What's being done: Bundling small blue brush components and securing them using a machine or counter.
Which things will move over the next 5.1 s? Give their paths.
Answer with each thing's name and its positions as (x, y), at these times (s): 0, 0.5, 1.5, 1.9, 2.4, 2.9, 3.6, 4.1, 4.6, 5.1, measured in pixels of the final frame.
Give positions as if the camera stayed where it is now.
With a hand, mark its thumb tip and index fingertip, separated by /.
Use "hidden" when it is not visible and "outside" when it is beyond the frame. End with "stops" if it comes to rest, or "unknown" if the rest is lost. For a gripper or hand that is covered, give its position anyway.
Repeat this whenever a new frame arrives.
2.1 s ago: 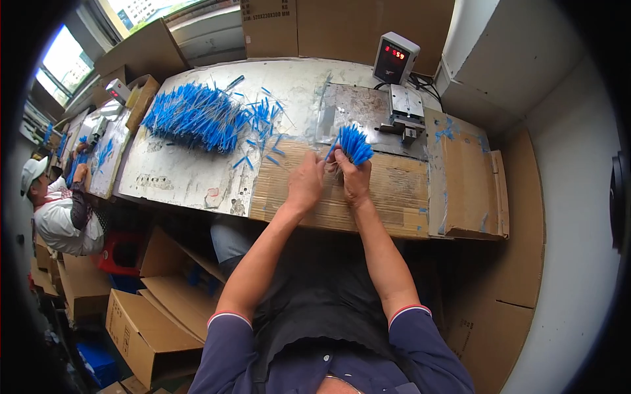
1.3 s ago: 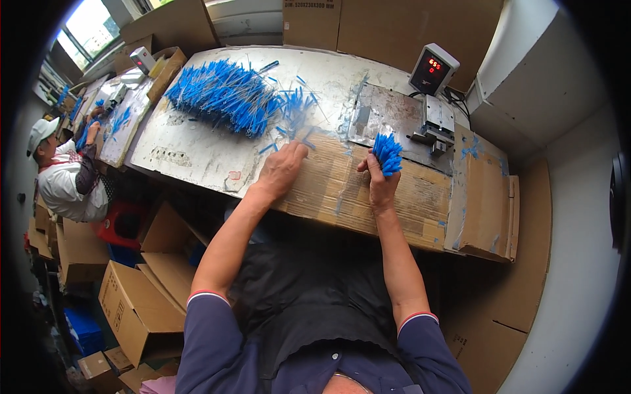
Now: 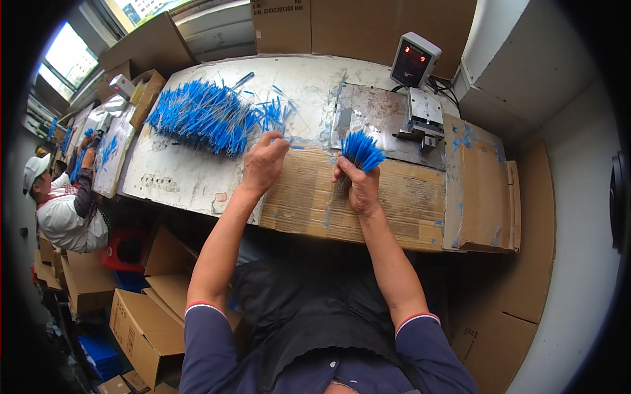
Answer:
bundle of small blue brushes: (360, 155) (357, 154) (356, 156) (360, 156) (362, 156) (341, 159) (342, 150) (332, 157) (347, 154) (358, 154)
small blue brush with wire stem: hidden hidden hidden hidden (261, 139) (292, 159) (290, 155) (311, 161) stops
left hand: (285, 149)/(286, 145) (335, 163)/(335, 157) (281, 153)/(280, 151) (276, 142)/(278, 139) (240, 126)/(243, 127) (269, 139)/(273, 141) (262, 144)/(270, 145) (288, 159)/(300, 158) (306, 167)/(306, 161) (306, 169)/(307, 171)
right hand: (341, 158)/(341, 154) (341, 158)/(343, 153) (336, 162)/(339, 156) (338, 162)/(340, 157) (341, 161)/(343, 156) (335, 158)/(339, 150) (327, 158)/(326, 154) (309, 165)/(314, 155) (327, 163)/(331, 159) (339, 156)/(339, 156)

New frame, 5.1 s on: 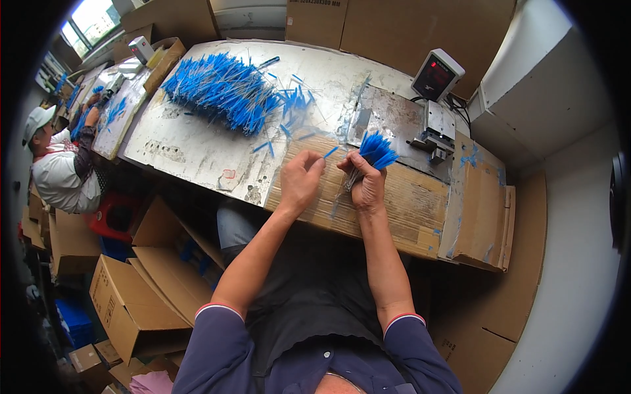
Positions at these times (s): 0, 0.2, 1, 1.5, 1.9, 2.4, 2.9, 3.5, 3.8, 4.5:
bundle of small blue brushes: (375, 155) (385, 153) (361, 154) (364, 151) (369, 151) (369, 155) (375, 155) (357, 149) (361, 149) (366, 162)
small blue brush with wire stem: (329, 153) (315, 144) (339, 169) (332, 154) hidden hidden hidden hidden hidden hidden
left hand: (321, 159)/(321, 162) (314, 155)/(315, 157) (335, 172)/(340, 170) (330, 164)/(332, 164) (333, 165)/(334, 160) (315, 159)/(316, 154) (286, 140)/(286, 139) (320, 158)/(324, 153) (329, 165)/(331, 162) (329, 166)/(328, 167)
right hand: (356, 153)/(355, 153) (364, 151)/(366, 150) (346, 157)/(344, 162) (342, 159)/(345, 151) (344, 155)/(346, 149) (350, 156)/(353, 150) (353, 155)/(356, 151) (339, 150)/(337, 152) (340, 153)/(342, 152) (340, 159)/(349, 157)

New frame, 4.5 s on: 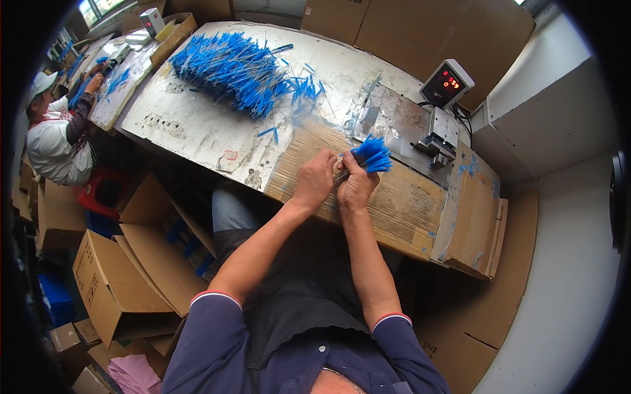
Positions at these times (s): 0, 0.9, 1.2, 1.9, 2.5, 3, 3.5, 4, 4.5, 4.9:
bundle of small blue brushes: (370, 158) (368, 149) (374, 148) (374, 151) (373, 152) (380, 147) (373, 149) (386, 151) (347, 127) (382, 126)
left hand: (333, 157)/(331, 158) (335, 155)/(334, 158) (339, 163)/(340, 168) (340, 165)/(340, 171) (340, 165)/(340, 170) (335, 165)/(334, 169) (341, 164)/(341, 170) (302, 127)/(304, 124) (321, 130)/(330, 124) (283, 101)/(282, 94)
right hand: (344, 152)/(354, 152) (346, 150)/(346, 146) (351, 152)/(355, 145) (350, 155)/(357, 147) (351, 153)/(357, 148) (359, 150)/(360, 148) (354, 151)/(355, 145) (369, 149)/(371, 145) (336, 139)/(333, 135) (365, 127)/(362, 125)

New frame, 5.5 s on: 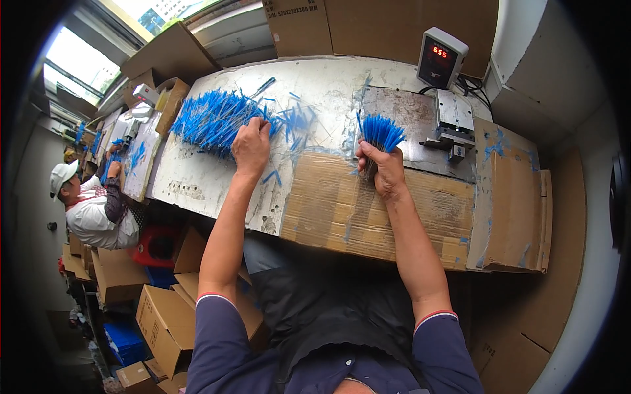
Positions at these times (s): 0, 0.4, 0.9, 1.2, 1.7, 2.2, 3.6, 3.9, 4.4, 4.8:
bundle of small blue brushes: (380, 136) (368, 136) (380, 136) (371, 139) (367, 146) (372, 149) (381, 144) (372, 143) (364, 143) (372, 141)
few small blue brushes: hidden (320, 150) (321, 160) (330, 160) (344, 153) (340, 136) hidden hidden hidden hidden
left hand: (269, 126)/(263, 126) (322, 142)/(323, 143) (322, 145)/(324, 144) (324, 141)/(327, 141) (332, 136)/(337, 138) (338, 140)/(345, 140) (353, 161)/(354, 138) (308, 171)/(308, 161) (276, 147)/(278, 147) (275, 127)/(274, 119)
right hand: (362, 143)/(361, 141) (353, 143)/(351, 140) (362, 146)/(362, 141) (355, 151)/(355, 146) (347, 156)/(347, 144) (348, 160)/(351, 149) (357, 151)/(362, 141) (352, 151)/(355, 143) (347, 154)/(349, 153) (351, 152)/(352, 146)

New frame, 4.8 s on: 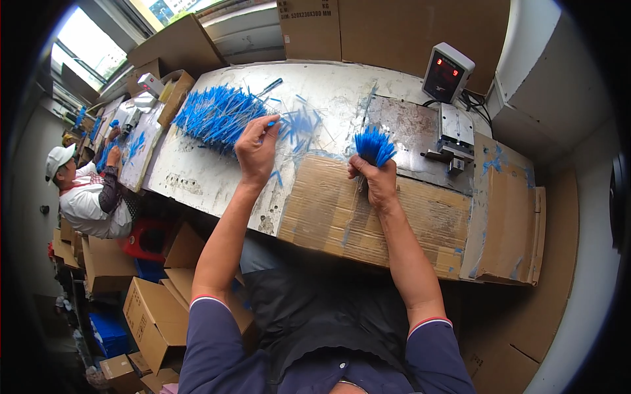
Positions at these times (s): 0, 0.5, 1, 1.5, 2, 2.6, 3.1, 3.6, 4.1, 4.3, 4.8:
bundle of small blue brushes: (374, 149) (356, 154) (351, 156) (350, 160) (357, 157) (377, 146) (368, 151) (333, 176) (375, 148) (376, 148) (382, 147)
small blue brush with wire stem: (273, 123) (331, 152) (325, 156) (325, 157) hidden hidden hidden hidden hidden hidden hidden
left hand: (279, 127)/(279, 119) (327, 151)/(332, 151) (319, 151)/(319, 145) (320, 155)/(320, 154) (333, 152)/(332, 151) (276, 175)/(270, 168) (263, 185)/(258, 184) (313, 174)/(312, 168) (286, 129)/(293, 126) (287, 130)/(293, 127) (309, 127)/(308, 124)
right hand: (352, 158)/(354, 152) (338, 167)/(339, 159) (337, 172)/(339, 168) (337, 177)/(340, 172) (339, 172)/(340, 161) (358, 153)/(361, 152) (351, 161)/(353, 159) (332, 180)/(330, 167) (362, 152)/(362, 151) stops

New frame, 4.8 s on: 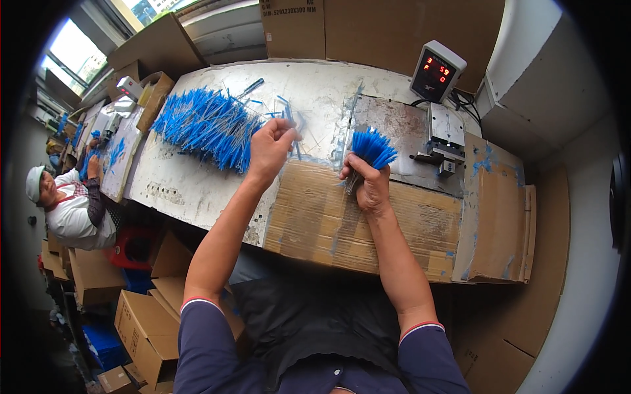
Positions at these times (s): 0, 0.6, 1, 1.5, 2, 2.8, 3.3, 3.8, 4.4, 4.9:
bundle of small blue brushes: (372, 151) (335, 168) (344, 170) (357, 155) (361, 151) (356, 157) (358, 153) (357, 154) (370, 151) (363, 151)
left hand: (294, 131)/(293, 127) (326, 163)/(328, 157) (326, 170)/(333, 161) (320, 161)/(322, 156) (338, 166)/(336, 159) (328, 155)/(322, 130) (259, 151)/(256, 152) (286, 155)/(283, 154) (325, 167)/(326, 162) (301, 136)/(278, 125)
right hand: (350, 157)/(351, 153) (331, 171)/(330, 162) (334, 170)/(333, 162) (338, 165)/(340, 157) (344, 161)/(345, 151) (335, 167)/(337, 153) (339, 163)/(338, 159) (336, 164)/(336, 154) (348, 157)/(349, 152) (344, 158)/(346, 156)

